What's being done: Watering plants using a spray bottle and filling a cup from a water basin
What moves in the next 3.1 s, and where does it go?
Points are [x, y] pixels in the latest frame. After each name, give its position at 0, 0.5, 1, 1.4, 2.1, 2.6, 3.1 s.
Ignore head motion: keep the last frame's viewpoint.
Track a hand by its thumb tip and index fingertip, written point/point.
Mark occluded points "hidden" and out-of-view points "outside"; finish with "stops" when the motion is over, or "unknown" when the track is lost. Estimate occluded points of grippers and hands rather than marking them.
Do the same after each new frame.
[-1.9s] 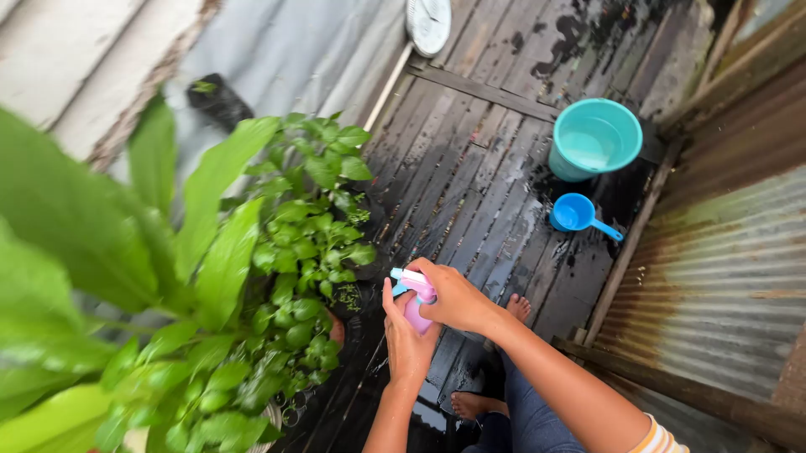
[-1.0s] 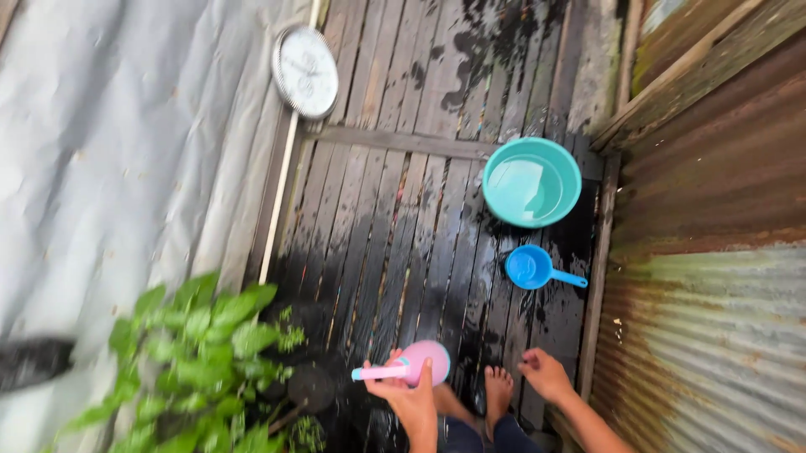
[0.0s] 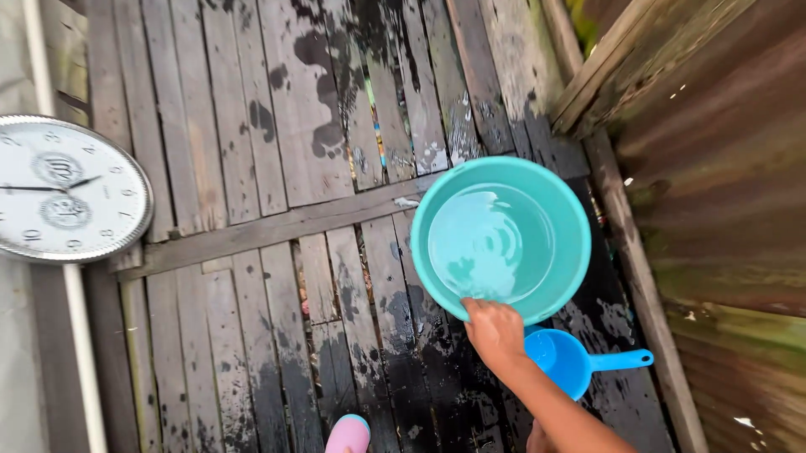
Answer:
teal plastic bucket: [500, 240] [555, 217] [583, 237] [598, 257] [672, 278] [748, 234] outside
blue water dipper: [555, 364] [555, 364] [555, 364] [549, 371] [533, 409] outside [448, 376]
right hand: [469, 320]/[465, 307] [518, 270]/[516, 262] [607, 245]/[592, 249] [641, 260]/[628, 279] [792, 309]/[743, 301] outside [766, 60]/[744, 56]

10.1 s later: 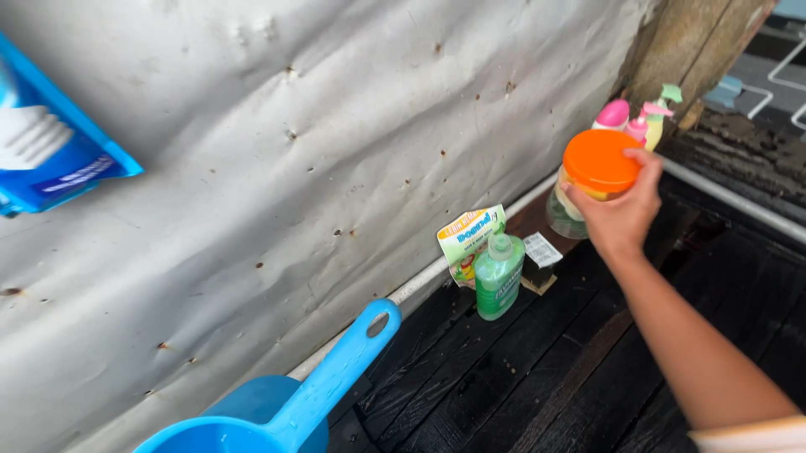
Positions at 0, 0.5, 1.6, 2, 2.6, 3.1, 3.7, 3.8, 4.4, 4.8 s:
blue water dipper: hidden outside [334, 319] [380, 306] [475, 306] [412, 287] [423, 270] [423, 270] [423, 270] hidden
clear jar with orange lid: [592, 182] [553, 198] [553, 198] [553, 198] [553, 198] [553, 198] hidden hidden hidden hidden
dark blue biscuit tub: hidden outside outside outside [428, 374] [422, 360] [422, 360] [422, 360] [422, 360] hidden
right hand: [566, 186]/[627, 154] [436, 290]/[402, 262] [436, 363]/[441, 374] [460, 381]/[455, 392] [542, 403]/[517, 381] [488, 354]/[459, 321] outside outside outside outside

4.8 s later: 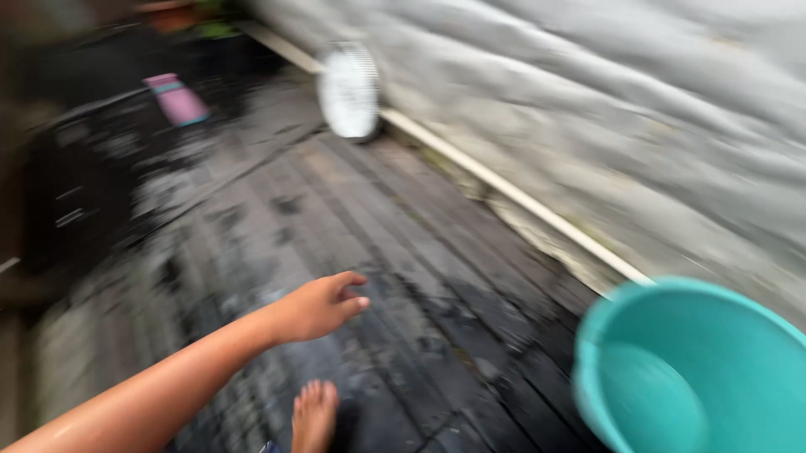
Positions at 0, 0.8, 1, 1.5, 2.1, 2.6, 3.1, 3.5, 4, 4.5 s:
pink clog with black strap: hidden outside outside [99, 441] [681, 324] hidden hidden hidden hidden hidden
pink clog with white strap: hidden outside outside outside [142, 391] [681, 427] hidden hidden hidden hidden
pink clog with white strap: hidden hidden hidden outside outside outside outside outside outside [71, 394]
right hand: [339, 396]/[317, 379] outside outside outside/[134, 414] [646, 340]/[692, 327] [739, 399]/[733, 389] [538, 350]/[531, 325] outside outside [87, 420]/[102, 421]

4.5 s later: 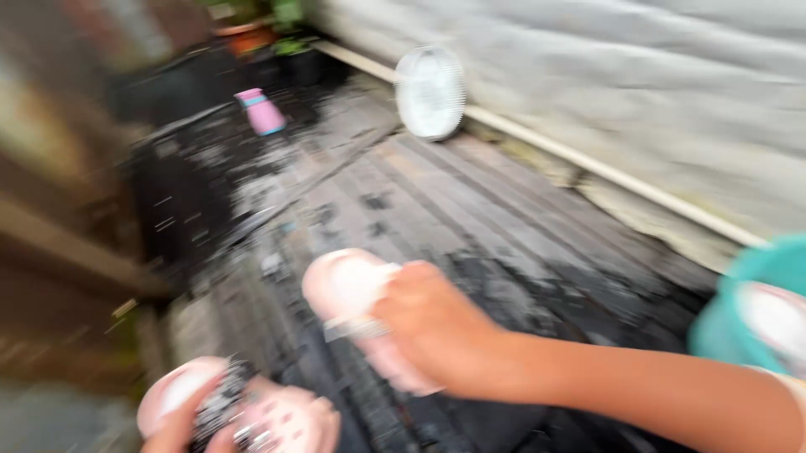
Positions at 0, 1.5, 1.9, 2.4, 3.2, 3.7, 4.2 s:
teal plastic bucket: [756, 312] outside hidden hidden hidden hidden hidden
left hand: [273, 403]/[269, 359] [800, 317]/[771, 291] [525, 233]/[532, 225] [300, 181]/[298, 166] outside outside outside
right hand: [370, 339]/[383, 340] outside [544, 212]/[532, 202] [393, 135]/[382, 142] outside outside outside

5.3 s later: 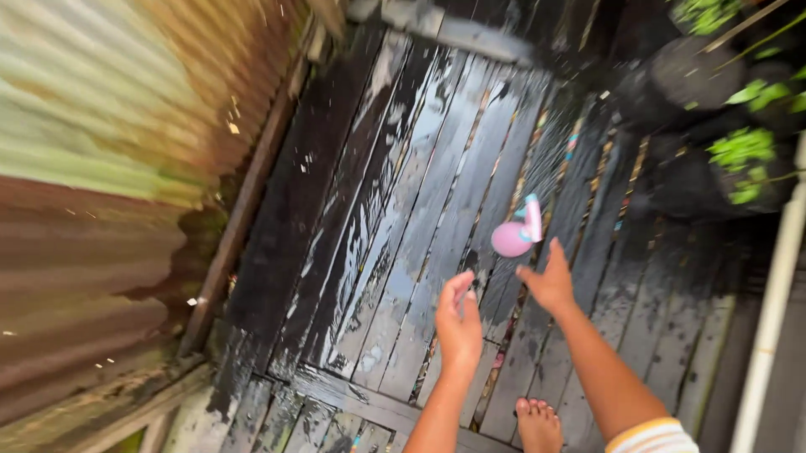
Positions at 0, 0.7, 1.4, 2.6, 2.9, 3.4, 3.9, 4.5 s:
pink spray bottle: [510, 239] [456, 227] outside hidden hidden hidden hidden hidden
pink and blue trigger spray head: [531, 218] [475, 226] outside hidden hidden hidden hidden hidden
left hand: [467, 294]/[471, 277] [437, 301]/[435, 279] outside unknown
right hand: [519, 267]/[556, 240] [475, 240]/[481, 215] outside unknown

